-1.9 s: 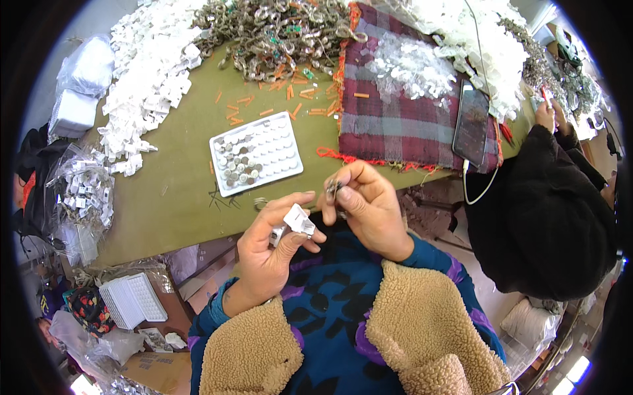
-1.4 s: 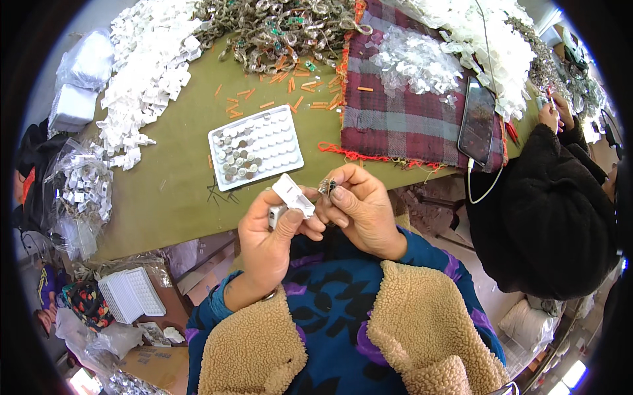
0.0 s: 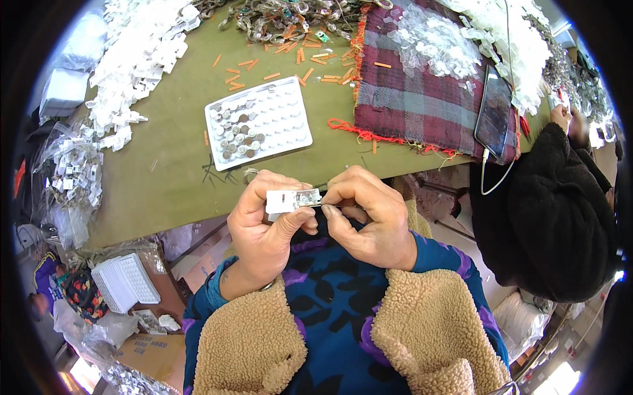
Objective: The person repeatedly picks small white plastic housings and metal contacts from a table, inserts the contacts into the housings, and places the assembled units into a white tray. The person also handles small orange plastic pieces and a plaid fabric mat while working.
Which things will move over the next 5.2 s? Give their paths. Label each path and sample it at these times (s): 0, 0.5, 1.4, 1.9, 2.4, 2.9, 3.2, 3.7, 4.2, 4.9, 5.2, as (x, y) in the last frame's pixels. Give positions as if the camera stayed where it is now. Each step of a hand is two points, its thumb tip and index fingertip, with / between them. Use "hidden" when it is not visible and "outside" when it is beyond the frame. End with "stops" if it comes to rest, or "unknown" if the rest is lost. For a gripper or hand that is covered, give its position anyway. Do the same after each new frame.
white hinged plastic battery housing: (294, 200) (282, 190) (242, 194) (234, 184) (227, 178) (255, 196) (257, 199) (264, 200) (255, 193) (247, 178) (236, 194)
small white plastic piece: (273, 216) (267, 204) (223, 212) (215, 199) (213, 198) (237, 217) (238, 221) (243, 219) (236, 214) (235, 207) (222, 206)
coiled LED wire with circuit board: (331, 204) (335, 204) (284, 199) (255, 197) (254, 191) hidden hidden hidden hidden hidden (265, 197)
left hand: (309, 207)/(297, 196) (280, 197)/(296, 184) (238, 209)/(240, 197) (227, 198)/(234, 187) (220, 192)/(227, 182) (244, 208)/(251, 196) (247, 214)/(254, 199) (251, 214)/(262, 200) (243, 207)/(252, 193) (247, 194)/(256, 186) (238, 199)/(247, 186)
right hand: (327, 210)/(328, 199) (314, 211)/(319, 204) (284, 143)/(279, 132) (280, 142)/(274, 134) (280, 159)/(260, 144) (269, 210)/(256, 201) (278, 223)/(264, 212) (278, 213)/(269, 203) (266, 206)/(243, 187) (272, 211)/(246, 199) (277, 125)/(264, 113)

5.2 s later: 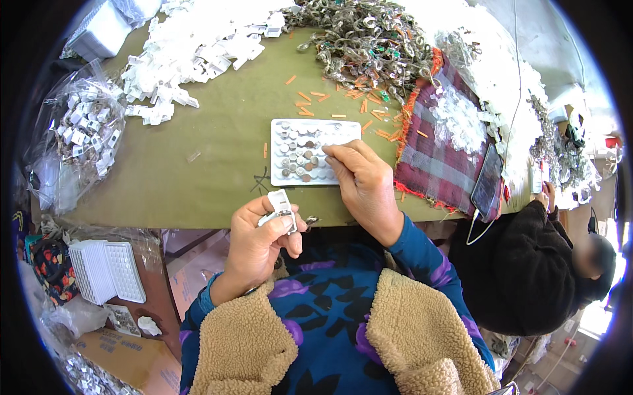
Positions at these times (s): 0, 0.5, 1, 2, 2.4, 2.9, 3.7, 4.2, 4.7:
white hinged plastic battery housing: (283, 210) (281, 203) (318, 218) (333, 227) (336, 242) (366, 237) (368, 238) (368, 237) (367, 243)
small white plastic piece: (266, 219) (264, 212) (299, 235) (309, 241) hidden hidden (356, 229) (356, 228) (355, 236)
coiled LED wire with circuit board: (312, 219) (310, 211) hidden hidden hidden hidden (383, 250) stops
left hand: (286, 216)/(294, 205) (281, 209)/(292, 198) (314, 233)/(318, 224) (338, 241)/(337, 237) (319, 233)/(334, 235) (356, 228)/(358, 224) (368, 232)/(368, 227) (368, 231)/(368, 226) (366, 236)/(368, 233)
right hand: (335, 159)/(329, 147) (326, 151)/(319, 140) (335, 235)/(335, 229) (334, 231)/(334, 226) (336, 259)/(340, 235) (373, 252)/(385, 233) (444, 163)/(444, 156) (434, 171)/(433, 164) (430, 156)/(432, 147)

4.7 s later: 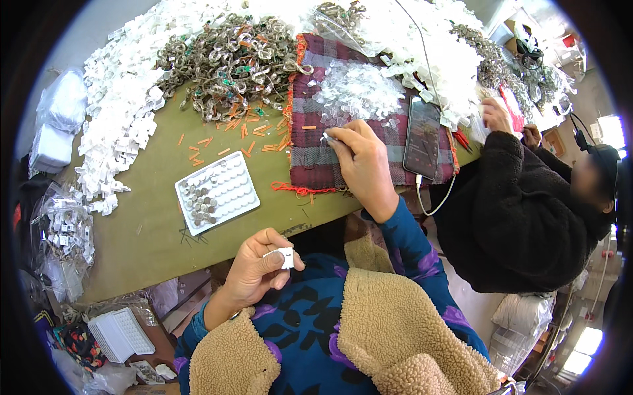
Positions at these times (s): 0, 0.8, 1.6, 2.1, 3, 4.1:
white hinged plastic battery housing: (285, 258) (283, 255) (286, 256) (254, 262) (237, 247) (206, 200)
small white plastic piece: (270, 255) (269, 251) (271, 253) (234, 266) (220, 253) hidden
coiled LED wire with circuit board: (303, 257) (303, 259) (304, 261) hidden hidden (233, 216)
left hand: (279, 251)/(285, 247) (278, 249)/(284, 245) (280, 249)/(288, 245) (240, 263)/(250, 247) (222, 244)/(236, 234) (188, 204)/(210, 193)
right hand: (333, 145)/(331, 135) (351, 158)/(340, 149) (333, 147)/(328, 139) (266, 255)/(264, 248) (243, 243)/(242, 238) (351, 139)/(354, 130)

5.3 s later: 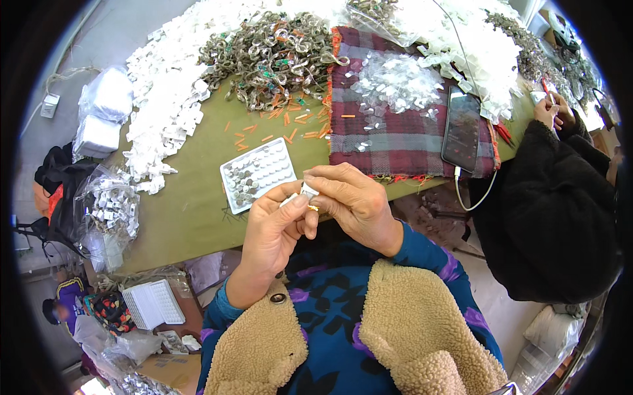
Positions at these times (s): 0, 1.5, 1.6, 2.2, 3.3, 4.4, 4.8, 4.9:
white hinged plastic battery housing: (309, 190) (400, 112) (402, 111) (391, 115) (373, 116) (274, 225) (259, 222) (263, 223)
small white plastic piece: (289, 200) (374, 119) (376, 118) (367, 118) (359, 112) (257, 238) stops
coiled LED wire with circuit board: (314, 207) hidden hidden hidden (398, 122) (375, 198) (284, 229) (288, 231)
left hand: (293, 192)/(309, 188) (400, 125)/(389, 116) (403, 124)/(393, 115) (387, 122)/(382, 115) (379, 111)/(375, 108) (270, 235)/(275, 224) (252, 229)/(267, 219) (253, 228)/(268, 220)
right hand: (315, 202)/(310, 179) (392, 128)/(398, 100) (394, 129)/(401, 100) (390, 133)/(394, 127) (397, 125)/(399, 127) (364, 173)/(360, 169) (292, 226)/(287, 221) (292, 228)/(288, 222)

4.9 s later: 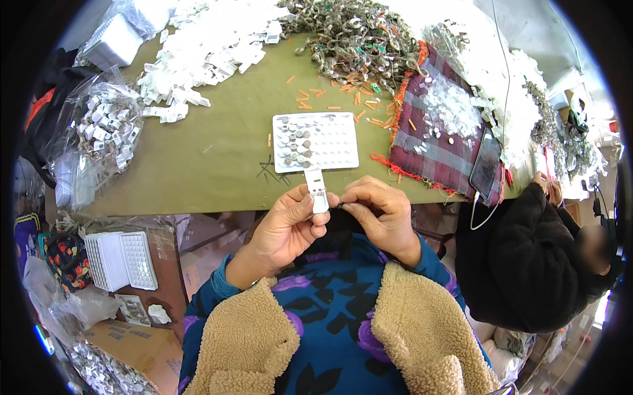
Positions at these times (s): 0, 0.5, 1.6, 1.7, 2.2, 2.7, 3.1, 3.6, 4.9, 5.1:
white hinged plastic battery housing: (316, 191) (327, 194) (316, 205) (318, 208) (319, 211) (318, 205) (316, 204) (330, 205) (271, 175) (274, 172)
small white plastic piece: (303, 206) (298, 206) (292, 212) (293, 215) (295, 218) (296, 212) (300, 214) (305, 222) (253, 189) (258, 188)
coiled LED wire with circuit board: (341, 205) (333, 198) (336, 211) (336, 213) (335, 213) (337, 211) (332, 221) hidden (296, 193) (298, 187)
left hand: (305, 193)/(321, 189) (314, 200)/(321, 188) (323, 215)/(310, 196) (325, 218)/(311, 198) (328, 222)/(315, 203) (325, 215)/(313, 198) (314, 210)/(320, 200) (326, 220)/(328, 212) (262, 182)/(270, 174) (264, 180)/(274, 171)
right hand: (346, 204)/(345, 197) (339, 200)/(337, 198) (342, 219)/(345, 209) (342, 219)/(345, 211) (341, 215)/(345, 211) (343, 211)/(347, 210) (332, 224)/(335, 224) (334, 217)/(342, 215) (320, 154)/(308, 143) (317, 164)/(311, 153)

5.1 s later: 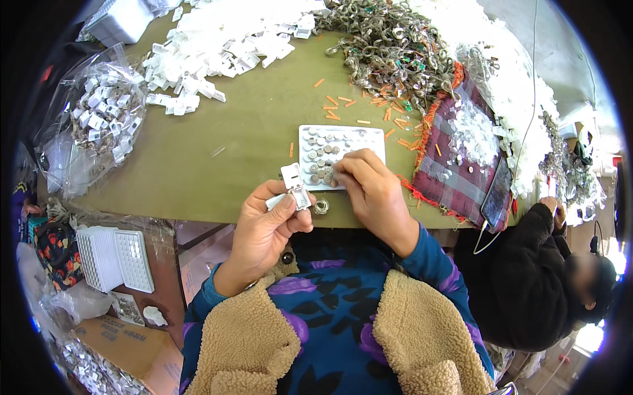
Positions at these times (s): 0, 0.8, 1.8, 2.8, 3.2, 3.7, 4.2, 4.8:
white hinged plastic battery housing: (296, 187) (327, 200) (351, 209) (330, 198) (335, 210) (343, 213) (339, 220) (350, 226)
small white plastic piece: (276, 202) (304, 219) hidden (305, 217) (313, 217) (324, 218) hidden hidden
coiled LED wire with circuit board: (320, 206) hidden (375, 230) (351, 227) (340, 226) (359, 234) (362, 238) (364, 243)
left hand: (284, 195)/(295, 186) (324, 214)/(332, 200) (352, 210)/(358, 203) (319, 210)/(329, 205) (311, 194)/(325, 188) (339, 220)/(347, 213) (321, 210)/(339, 205) (344, 216)/(345, 218)
right hand: (341, 181)/(337, 171) (350, 236)/(353, 217) (464, 167)/(467, 166) (336, 238)/(339, 217) (355, 233)/(345, 209) (341, 208)/(344, 202) (348, 244)/(356, 229) (418, 203)/(423, 199)

